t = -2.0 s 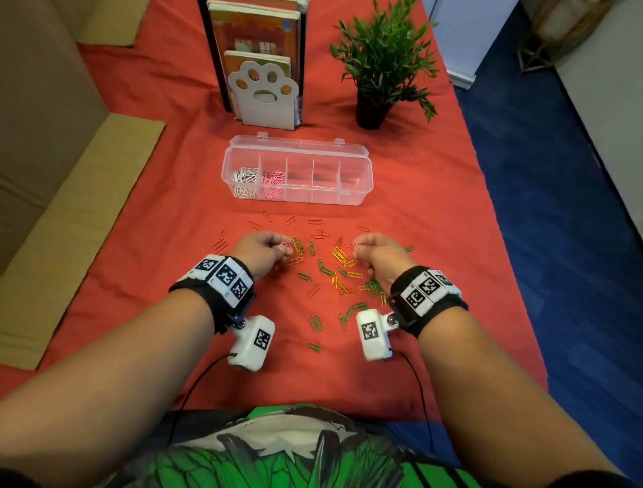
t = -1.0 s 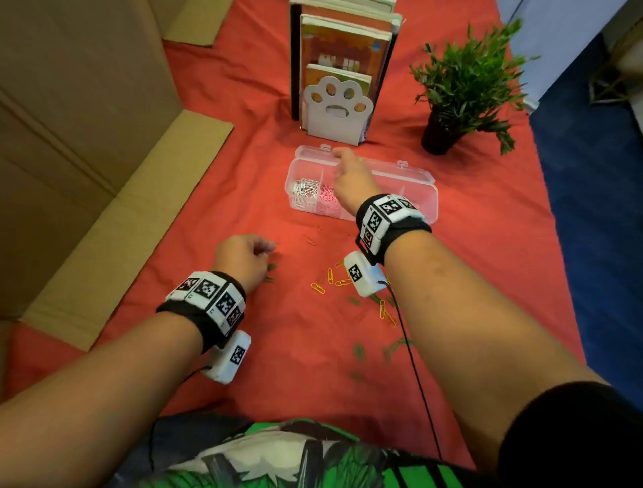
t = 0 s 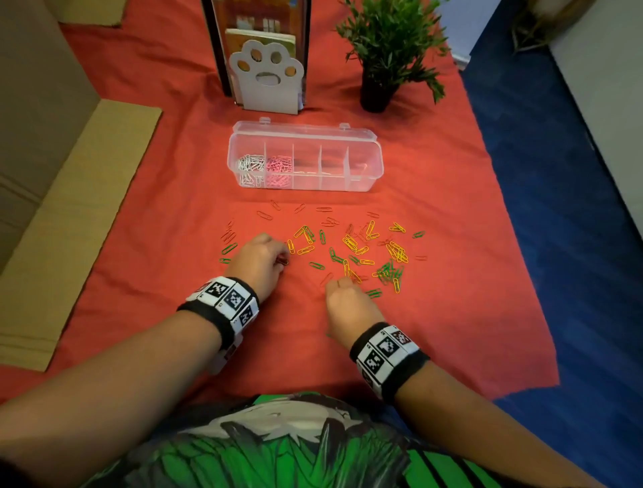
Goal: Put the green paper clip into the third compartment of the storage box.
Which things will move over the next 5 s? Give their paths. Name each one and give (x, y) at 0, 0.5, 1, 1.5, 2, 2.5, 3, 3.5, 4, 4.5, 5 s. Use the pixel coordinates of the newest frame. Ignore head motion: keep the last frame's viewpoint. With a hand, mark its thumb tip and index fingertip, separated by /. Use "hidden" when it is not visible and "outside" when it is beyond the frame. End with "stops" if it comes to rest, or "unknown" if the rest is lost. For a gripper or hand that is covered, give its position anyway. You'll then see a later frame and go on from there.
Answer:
bunch of green paper clips: hidden hidden hidden hidden hidden hidden (292, 267) (284, 265) (277, 264) (269, 263) hidden
left hand: (280, 266)/(290, 258) (334, 341)/(334, 333) (336, 327)/(333, 322) (314, 272)/(326, 266) (357, 312)/(356, 307) (332, 286)/(343, 287) (298, 253)/(307, 254) (315, 270)/(310, 265) (317, 276)/(308, 263) (273, 248)/(279, 249) (237, 257)/(233, 253)
right hand: (334, 309)/(329, 288) (378, 284)/(374, 281) (376, 299)/(369, 292) (378, 293)/(378, 293) (400, 303)/(397, 291) (390, 304)/(385, 288) (363, 250)/(361, 254) (357, 259)/(357, 262) (357, 257)/(353, 247) (356, 273)/(352, 258) (347, 242)/(344, 241)

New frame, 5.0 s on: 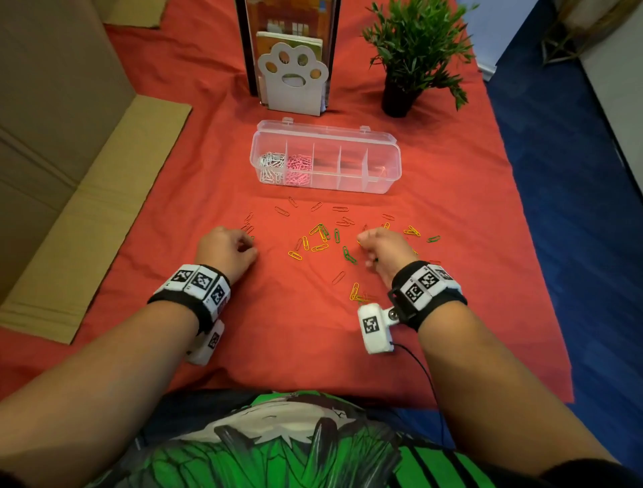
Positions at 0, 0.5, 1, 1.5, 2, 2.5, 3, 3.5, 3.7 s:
bunch of green paper clips: hidden hidden hidden (362, 238) (362, 245) (363, 253) (405, 261) hidden hidden
left hand: (253, 249)/(250, 245) (240, 240)/(244, 241) (246, 214)/(246, 230) (258, 230)/(265, 231) (327, 225)/(324, 223) (327, 227)/(322, 228) (305, 215)/(314, 223) (363, 294)/(361, 288) (352, 282)/(354, 277)
right hand: (361, 241)/(359, 240) (358, 253)/(359, 246) (352, 244)/(352, 238) (352, 223)/(348, 224) (339, 242)/(342, 229) (361, 246)/(361, 243) (403, 241)/(405, 248) (366, 308)/(378, 314) (364, 312)/(372, 303)

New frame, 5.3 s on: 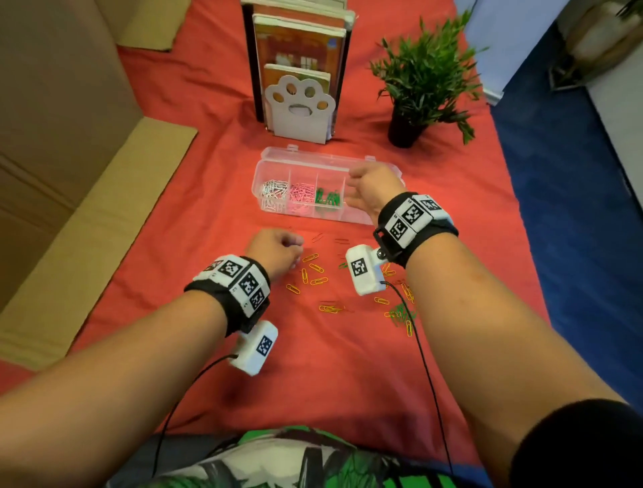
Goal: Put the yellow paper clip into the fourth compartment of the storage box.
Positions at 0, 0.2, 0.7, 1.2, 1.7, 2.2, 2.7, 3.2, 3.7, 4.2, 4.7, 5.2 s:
bunch of green paper clips: hidden hidden hidden hidden hidden hidden hidden (376, 311) (378, 303) (381, 295) (383, 287) (372, 299)
bunch of green paper clips: (401, 313) (401, 313) (401, 313) (401, 313) (401, 313) (401, 313) (401, 313) (401, 313) (401, 313) (405, 311) (433, 309) (417, 291)
left hand: (298, 248)/(303, 242) (315, 261)/(318, 258) (346, 266)/(348, 255) (346, 267)/(345, 262) (370, 289)/(385, 290) (396, 321)/(386, 304) (367, 323)/(366, 313) (379, 301)/(395, 299) (383, 311)/(382, 299) (385, 299)/(374, 297) (377, 283)/(389, 289) (376, 284)/(389, 285)
right hand: (349, 182)/(342, 171) (387, 222)/(375, 214) (457, 286)/(447, 282) (448, 286)/(440, 274) (438, 298)/(436, 285) (420, 321)/(414, 324) (408, 324)/(418, 325) (434, 309)/(431, 303) (424, 314)/(410, 306) (414, 312)/(412, 310) (435, 303)/(426, 300) (404, 308)/(402, 305)

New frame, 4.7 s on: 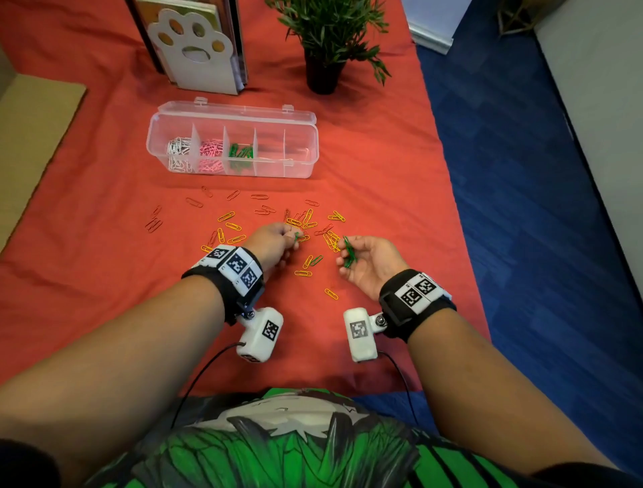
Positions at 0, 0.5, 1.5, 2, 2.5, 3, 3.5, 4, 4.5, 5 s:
bunch of green paper clips: (296, 236) (285, 250) (226, 145) hidden hidden hidden hidden hidden hidden hidden
bunch of green paper clips: (349, 254) (330, 237) (291, 201) (226, 131) (219, 143) hidden hidden hidden hidden hidden
left hand: (292, 234)/(302, 238) (290, 235)/(301, 234) (218, 129)/(211, 120) (172, 216)/(181, 212) (209, 242)/(217, 237) (244, 268)/(250, 255) (234, 254)/(242, 252) (222, 255)/(226, 252) (251, 285)/(244, 269) (232, 263)/(240, 257)
right hand: (350, 247)/(339, 245) (323, 256)/(323, 254) (293, 205)/(290, 206) (228, 128)/(221, 132) (267, 168)/(247, 168) (327, 283)/(331, 272) (315, 262)/(302, 262) (297, 266)/(304, 254) (304, 262)/(298, 251) (314, 259)/(309, 262)

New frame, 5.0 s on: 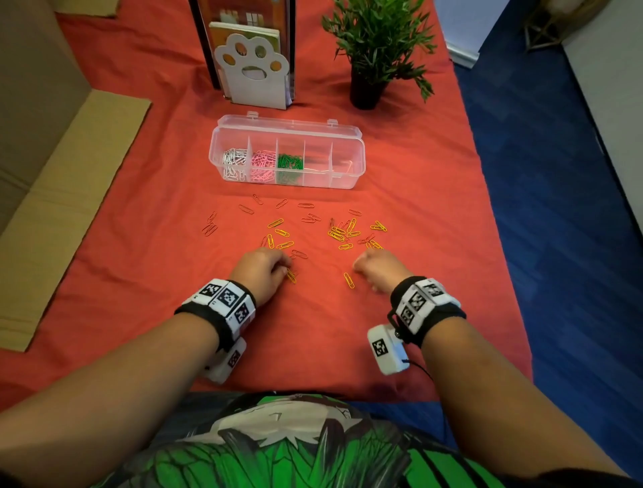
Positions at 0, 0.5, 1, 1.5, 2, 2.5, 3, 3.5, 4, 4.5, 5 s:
bunch of yellow paper clips: hidden (258, 241) hidden hidden hidden hidden hidden hidden (256, 233) (268, 224) (279, 215)
bunch of yellow paper clips: hidden hidden hidden hidden (350, 227) (362, 227) (374, 228) (375, 227) (376, 226) hidden hidden
left hand: (283, 267)/(290, 262) (251, 235)/(258, 227) (257, 256)/(260, 244) (256, 244)/(261, 240) (266, 218)/(268, 224) (265, 239)/(272, 228) (271, 245)/(267, 237) (269, 229)/(266, 232) (257, 217)/(266, 210) (280, 228)/(278, 213) (276, 217)/(278, 222)
right hand: (359, 266)/(354, 269) (343, 263)/(336, 264) (346, 232)/(342, 231) (336, 233)/(335, 233) (352, 229)/(353, 228) (351, 244)/(347, 236) (366, 216)/(364, 215) (352, 233)/(357, 219) (374, 224)/(366, 210) (359, 241)/(354, 233) (369, 231)/(361, 231)

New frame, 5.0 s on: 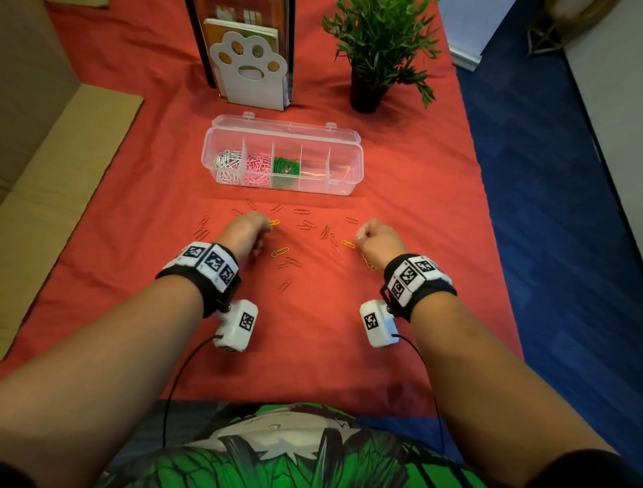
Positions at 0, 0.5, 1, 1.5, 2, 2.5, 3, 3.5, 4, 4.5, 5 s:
bunch of yellow paper clips: (273, 222) hidden hidden hidden hidden (333, 266) (307, 262) (279, 257) (248, 253) (288, 202) (316, 166)
bunch of yellow paper clips: hidden hidden (404, 240) (403, 250) (403, 260) (402, 269) (393, 263) (383, 257) (380, 251) (377, 245) (372, 227)
left hand: (270, 224)/(271, 230) (289, 231)/(282, 247) (283, 243)/(275, 251) (327, 227)/(329, 240) (362, 265)/(368, 254) (341, 253)/(347, 259) (300, 242)/(293, 252) (240, 247)/(236, 243) (252, 242)/(258, 242) (295, 186)/(302, 188) (287, 158)/(293, 152)
right hand: (365, 239)/(357, 240) (355, 241)/(354, 232) (400, 230)/(396, 224) (385, 235)/(384, 232) (398, 246)/(394, 242) (387, 252)/(387, 249) (376, 265)/(374, 254) (379, 247)/(370, 243) (369, 269)/(373, 253) (370, 241)/(363, 226) (368, 224)/(362, 209)

